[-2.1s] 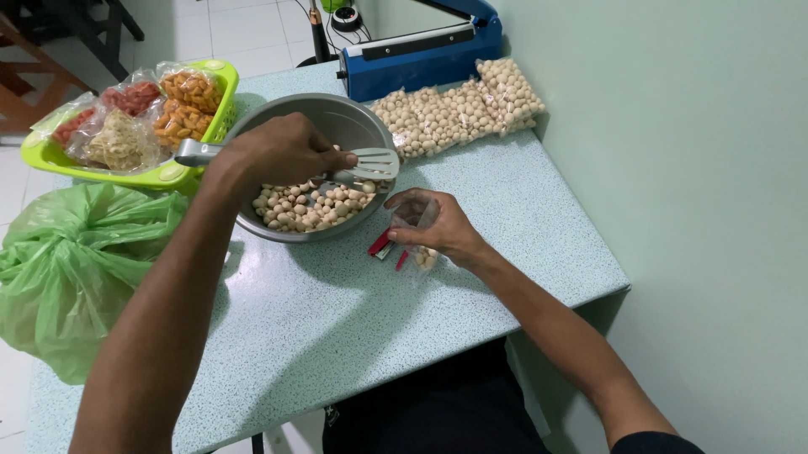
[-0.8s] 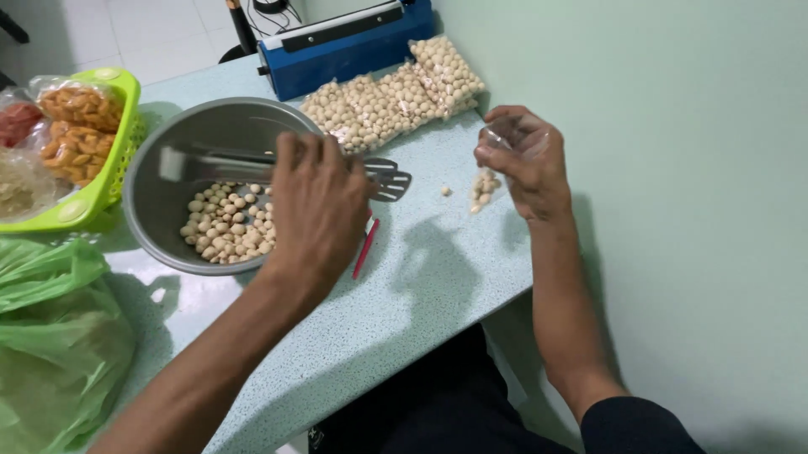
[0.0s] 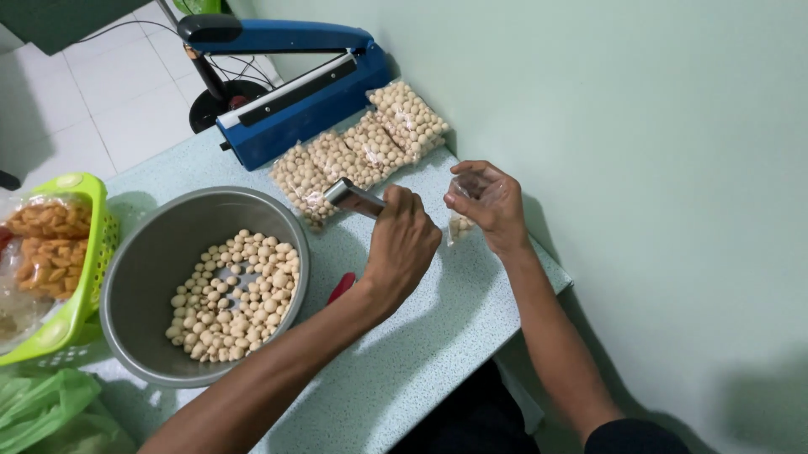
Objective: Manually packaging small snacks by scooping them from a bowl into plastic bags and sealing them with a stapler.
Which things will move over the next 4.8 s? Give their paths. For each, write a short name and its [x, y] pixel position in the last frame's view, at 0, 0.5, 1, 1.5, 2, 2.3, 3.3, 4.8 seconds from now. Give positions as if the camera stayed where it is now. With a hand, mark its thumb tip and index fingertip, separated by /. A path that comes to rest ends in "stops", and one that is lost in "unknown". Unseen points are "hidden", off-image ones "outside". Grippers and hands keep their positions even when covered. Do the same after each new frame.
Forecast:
metal slotted tongs: [385, 212] [303, 199] [230, 266] [132, 296] [207, 278] [197, 282] [189, 305] [151, 301]
small clear plastic snack bag: [466, 207] [445, 238] [416, 257] [392, 271] [376, 280] [373, 292] stops
left hand: [402, 239]/[403, 232] [396, 212]/[376, 196] [320, 228]/[288, 231] [213, 275]/[192, 291] [276, 270]/[261, 271] [259, 271]/[256, 269] [255, 287]/[252, 275] [230, 273]/[209, 299]
right hand: [440, 198]/[449, 173] [418, 239]/[418, 208] [389, 267]/[383, 246] [369, 284]/[357, 255] [351, 292]/[338, 260] [348, 307]/[335, 275] [348, 320]/[337, 290] [348, 309]/[332, 265]

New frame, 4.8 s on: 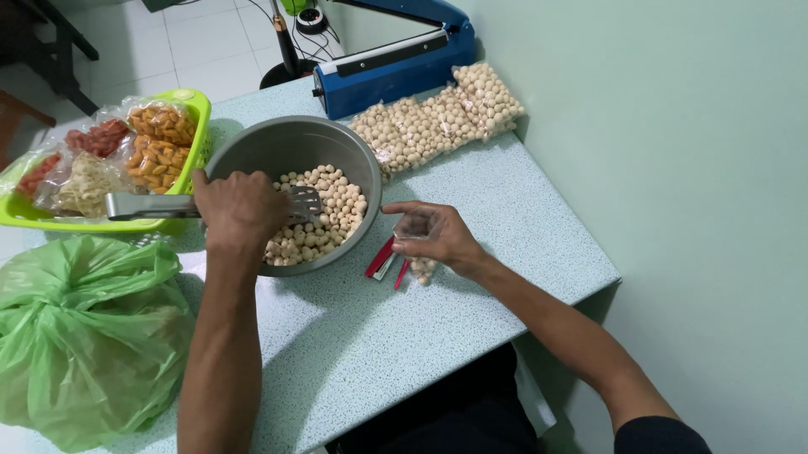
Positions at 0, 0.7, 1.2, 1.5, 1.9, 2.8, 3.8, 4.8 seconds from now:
metal slotted tongs: [217, 206] [263, 201] [264, 201] [294, 209] [309, 213] [366, 215] [293, 209] [257, 211]
small clear plastic snack bag: [419, 246] [414, 249] [412, 252] [413, 256] [415, 261] [490, 199] [433, 239] [414, 252]
left hand: [291, 198]/[264, 220] [319, 187]/[312, 188] [328, 190]/[322, 192] [358, 205]/[351, 202] [379, 218]/[363, 214] [411, 232]/[406, 222] [384, 207]/[365, 191] [313, 195]/[292, 214]
right hand: [396, 253]/[387, 213] [390, 262]/[380, 224] [393, 277]/[385, 243] [395, 277]/[385, 242] [397, 274]/[389, 237] [463, 189]/[473, 165] [406, 248]/[405, 226] [389, 266]/[383, 209]

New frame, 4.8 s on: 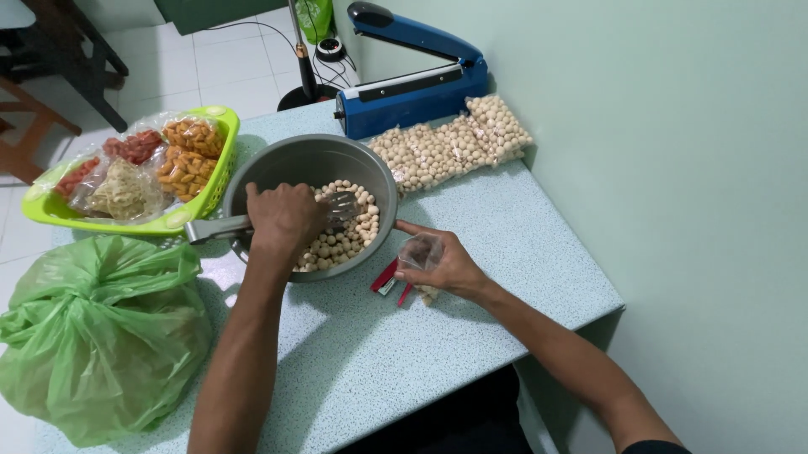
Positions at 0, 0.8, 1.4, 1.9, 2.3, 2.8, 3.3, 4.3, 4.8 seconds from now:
metal slotted tongs: [275, 219] [286, 216] [279, 216] [309, 229] [319, 233] [317, 234] [334, 234] [260, 226] [287, 219]
left hand: [330, 207]/[308, 224] [344, 194]/[328, 208] [340, 199]/[327, 208] [371, 220]/[360, 224] [381, 233]/[368, 231] [393, 229]/[369, 236] [397, 225]/[377, 228] [326, 218]/[295, 231] [345, 207]/[326, 217]
right hand: [399, 278]/[395, 223] [401, 292]/[394, 243] [399, 286]/[392, 252] [395, 283]/[394, 251] [406, 283]/[402, 248] [401, 279]/[397, 244] [402, 278]/[397, 242] [397, 290]/[391, 254] [396, 285]/[392, 249]

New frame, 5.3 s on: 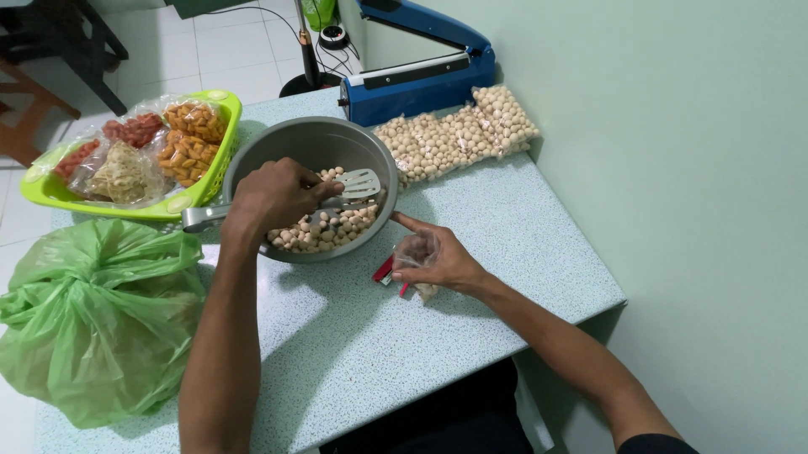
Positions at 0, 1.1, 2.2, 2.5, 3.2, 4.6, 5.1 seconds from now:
metal slotted tongs: [283, 204] [320, 225] [296, 206] [262, 198] [245, 204] [291, 202] [273, 196]
round beige snack ball: hidden hidden hidden [429, 218] [425, 237] hidden hidden
left hand: [340, 187]/[328, 195] [385, 223]/[371, 218] [365, 186]/[344, 186] [335, 179]/[312, 166] [314, 185]/[296, 188] [343, 177]/[320, 213] [330, 176]/[317, 191]
right hand: [397, 279]/[391, 217] [402, 271]/[396, 238] [446, 271]/[413, 213] [447, 226]/[430, 201] [423, 242]/[422, 228] [448, 193]/[408, 182] [412, 300]/[395, 240]

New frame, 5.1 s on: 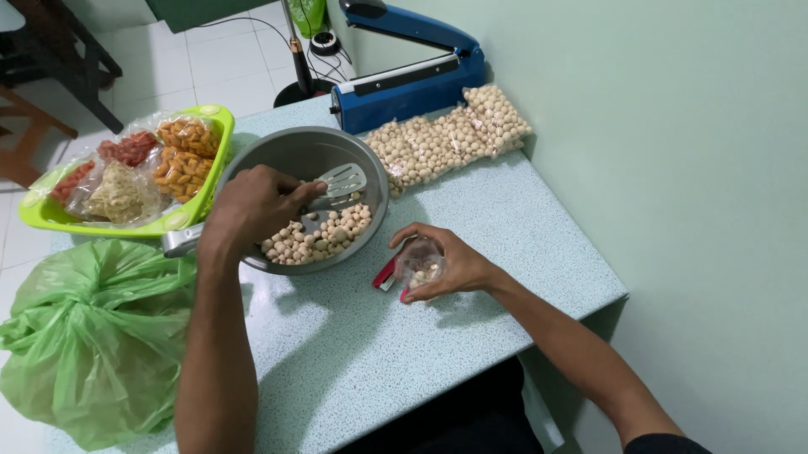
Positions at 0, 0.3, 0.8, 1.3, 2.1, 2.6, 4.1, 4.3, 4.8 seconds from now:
metal slotted tongs: [268, 212] [278, 221] [319, 238] [272, 223] [279, 227] [279, 217] [315, 240] [277, 223] [251, 220]
left hand: [323, 188]/[311, 204] [336, 200]/[322, 211] [380, 233]/[363, 231] [341, 201]/[310, 219] [334, 224]/[311, 223] [334, 194]/[318, 219] [381, 234]/[360, 226] [343, 203]/[315, 218] [310, 195]/[283, 216]
right hand: [412, 308]/[392, 248] [403, 288]/[397, 256] [404, 283]/[394, 248] [400, 281]/[386, 232] [397, 286]/[387, 213] [399, 281]/[382, 238] [399, 278]/[389, 244] [398, 281]/[386, 216] [397, 280]/[385, 213]

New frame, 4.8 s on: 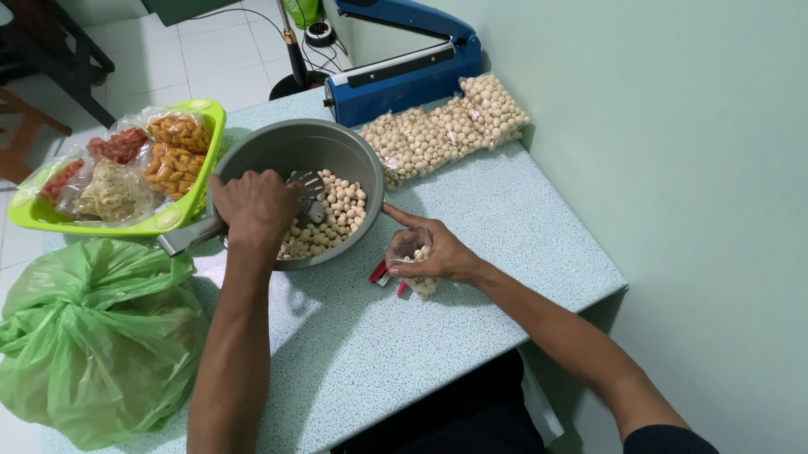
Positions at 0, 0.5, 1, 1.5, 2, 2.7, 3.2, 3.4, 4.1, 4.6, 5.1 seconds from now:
metal slotted tongs: [245, 214] [275, 218] [275, 212] [266, 213] [305, 229] [305, 235] [224, 213] [229, 208] [285, 219] [278, 218] [269, 216]
left hand: [304, 188]/[278, 210] [339, 210]/[315, 208] [326, 187]/[315, 205] [324, 186]/[310, 198] [370, 217]/[357, 218] [373, 224]/[351, 226] [284, 185]/[257, 205] [272, 184]/[255, 196] [341, 203]/[312, 216] [331, 191]/[316, 222] [326, 191]/[313, 201]
right hand: [393, 274]/[380, 205] [394, 275]/[379, 204] [393, 273]/[381, 206] [393, 276]/[378, 235] [394, 272]/[385, 243] [396, 273]/[384, 235] [392, 278]/[379, 208] [394, 275]/[381, 206] [395, 276]/[381, 206] [395, 275]/[382, 206] [394, 281]/[374, 225]

